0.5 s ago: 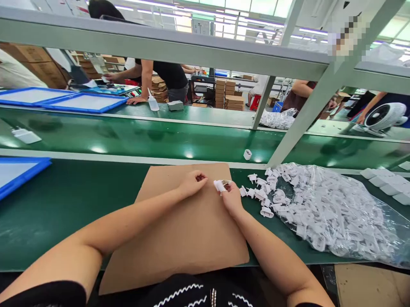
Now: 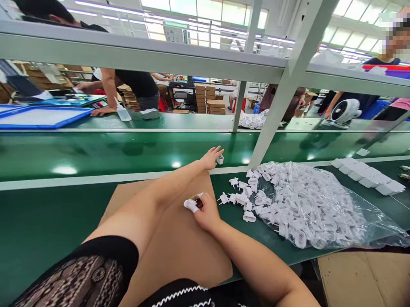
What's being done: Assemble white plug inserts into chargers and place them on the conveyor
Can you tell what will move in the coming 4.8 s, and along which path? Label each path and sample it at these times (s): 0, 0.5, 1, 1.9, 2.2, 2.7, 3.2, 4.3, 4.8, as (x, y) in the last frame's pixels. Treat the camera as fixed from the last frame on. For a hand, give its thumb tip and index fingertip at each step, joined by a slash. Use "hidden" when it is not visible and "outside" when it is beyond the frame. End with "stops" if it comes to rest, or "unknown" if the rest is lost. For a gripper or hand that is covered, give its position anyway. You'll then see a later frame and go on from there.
white plug insert: (191, 205) (203, 189) (184, 198) (175, 207) (183, 206) (186, 188) (160, 158) (123, 157) (123, 157)
white charger housing: (220, 159) (193, 175) (182, 204) (175, 209) (177, 209) (184, 193) (160, 161) (126, 162) (126, 162)
left hand: (218, 165)/(223, 155) (199, 179)/(197, 175) (193, 212)/(191, 204) (192, 210)/(191, 207) (192, 212)/(191, 209) (188, 196)/(188, 190) (167, 162)/(157, 161) (196, 211)/(197, 208) (189, 202)/(190, 200)
right hand: (184, 204)/(190, 203) (200, 187)/(202, 184) (191, 195)/(193, 189) (194, 202)/(188, 199) (197, 205)/(192, 204) (191, 202)/(196, 186) (210, 201)/(218, 187) (189, 204)/(194, 201) (187, 206)/(190, 198)

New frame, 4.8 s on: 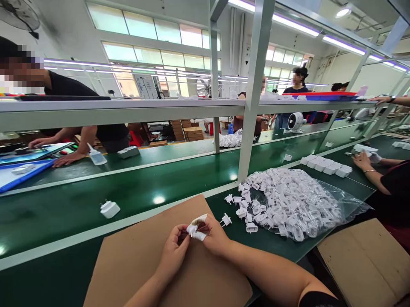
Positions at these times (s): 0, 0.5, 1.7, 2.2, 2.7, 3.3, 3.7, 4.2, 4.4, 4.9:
left hand: (190, 231)/(189, 229) (194, 229)/(192, 223) (194, 235)/(192, 234) (193, 234)/(191, 233) (192, 234)/(192, 232) (189, 232)/(190, 228) (189, 229)/(189, 229) (188, 232)/(190, 235) (190, 232)/(191, 238) (191, 233)/(191, 239)
right hand: (189, 235)/(190, 226) (196, 227)/(195, 220) (201, 229)/(195, 224) (198, 231)/(194, 224) (190, 231)/(192, 224) (189, 232)/(191, 224) (189, 233)/(191, 225) (188, 232)/(191, 228) (190, 232)/(192, 228) (187, 235)/(192, 231)

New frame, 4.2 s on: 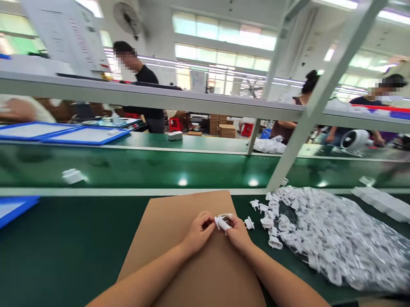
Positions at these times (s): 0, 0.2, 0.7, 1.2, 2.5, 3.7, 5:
white plug insert: (219, 223) (223, 223) (223, 224) (223, 224) (232, 212) (233, 221) (220, 230)
white charger housing: (284, 182) (284, 182) (284, 182) (284, 182) (284, 182) (239, 186) (216, 230)
left hand: (215, 222)/(216, 225) (218, 222)/(216, 228) (218, 224)/(216, 229) (217, 224)/(216, 230) (216, 221)/(215, 225) (234, 189)/(231, 186) (223, 235)/(220, 236)
right hand: (217, 222)/(218, 219) (218, 223)/(219, 219) (215, 224)/(219, 222) (215, 226)/(218, 222) (232, 210)/(232, 210) (230, 224)/(227, 222) (224, 235)/(220, 230)

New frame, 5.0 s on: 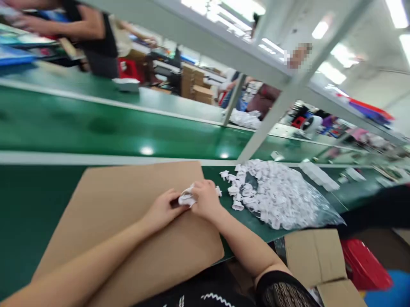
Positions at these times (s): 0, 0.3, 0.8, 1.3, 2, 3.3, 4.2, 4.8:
white plug insert: (187, 199) (201, 203) (204, 203) (204, 203) (182, 141) outside stops
white charger housing: (181, 201) (199, 206) (201, 203) (204, 205) (180, 144) (12, 128) stops
white plug insert: (218, 192) (218, 192) (218, 192) (218, 192) (207, 187) (191, 189) stops
left hand: (191, 202)/(188, 203) (192, 205)/(188, 202) (187, 203)/(186, 198) (189, 203)/(188, 198) (179, 145)/(176, 146) (186, 194)/(188, 190) (185, 191)/(188, 189) (181, 192)/(182, 192)
right hand: (193, 202)/(188, 197) (189, 203)/(188, 197) (185, 200)/(186, 191) (185, 198)/(188, 191) (213, 189)/(205, 182) (192, 195)/(190, 185) (190, 192)/(190, 184) (188, 191)/(189, 184)

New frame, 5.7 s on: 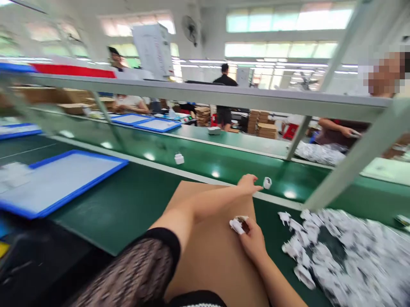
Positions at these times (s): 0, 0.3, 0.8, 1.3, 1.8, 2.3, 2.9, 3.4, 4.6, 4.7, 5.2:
white plug insert: (236, 225) (232, 225) (253, 212) (240, 213) (230, 217) (226, 218) (227, 218) (229, 219) (233, 222) stops
white charger housing: (267, 182) (259, 176) (237, 199) (222, 215) (215, 214) (211, 215) (212, 216) (214, 221) (222, 222) stops
left hand: (263, 189)/(258, 181) (267, 183)/(261, 179) (239, 203)/(240, 199) (238, 230)/(238, 222) (237, 229)/(239, 223) (238, 229)/(237, 225) (241, 233)/(238, 224) stops
right hand: (233, 222)/(233, 220) (233, 224)/(233, 223) (253, 211)/(253, 209) (244, 212)/(247, 208) (239, 219)/(240, 212) (238, 220)/(233, 213) (246, 222)/(236, 217) (242, 221)/(240, 216) (246, 229)/(242, 223) stops

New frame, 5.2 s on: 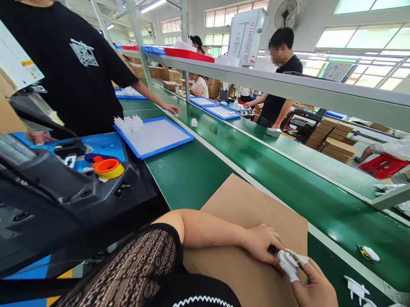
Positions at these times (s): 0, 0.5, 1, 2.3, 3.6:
white plug insert: (286, 258) (289, 262) (295, 262) (283, 189) (263, 167)
white charger housing: (278, 253) (281, 257) (282, 259) (280, 192) (261, 171)
white charger housing: hidden hidden hidden (386, 272) (352, 249)
left hand: (279, 271)/(283, 257) (278, 269)/(281, 257) (283, 273)/(283, 263) (282, 197)/(279, 195) (362, 249)/(346, 234)
right hand: (294, 273)/(287, 260) (292, 269)/(287, 258) (293, 261)/(292, 250) (340, 277)/(344, 269) (298, 264)/(291, 250)

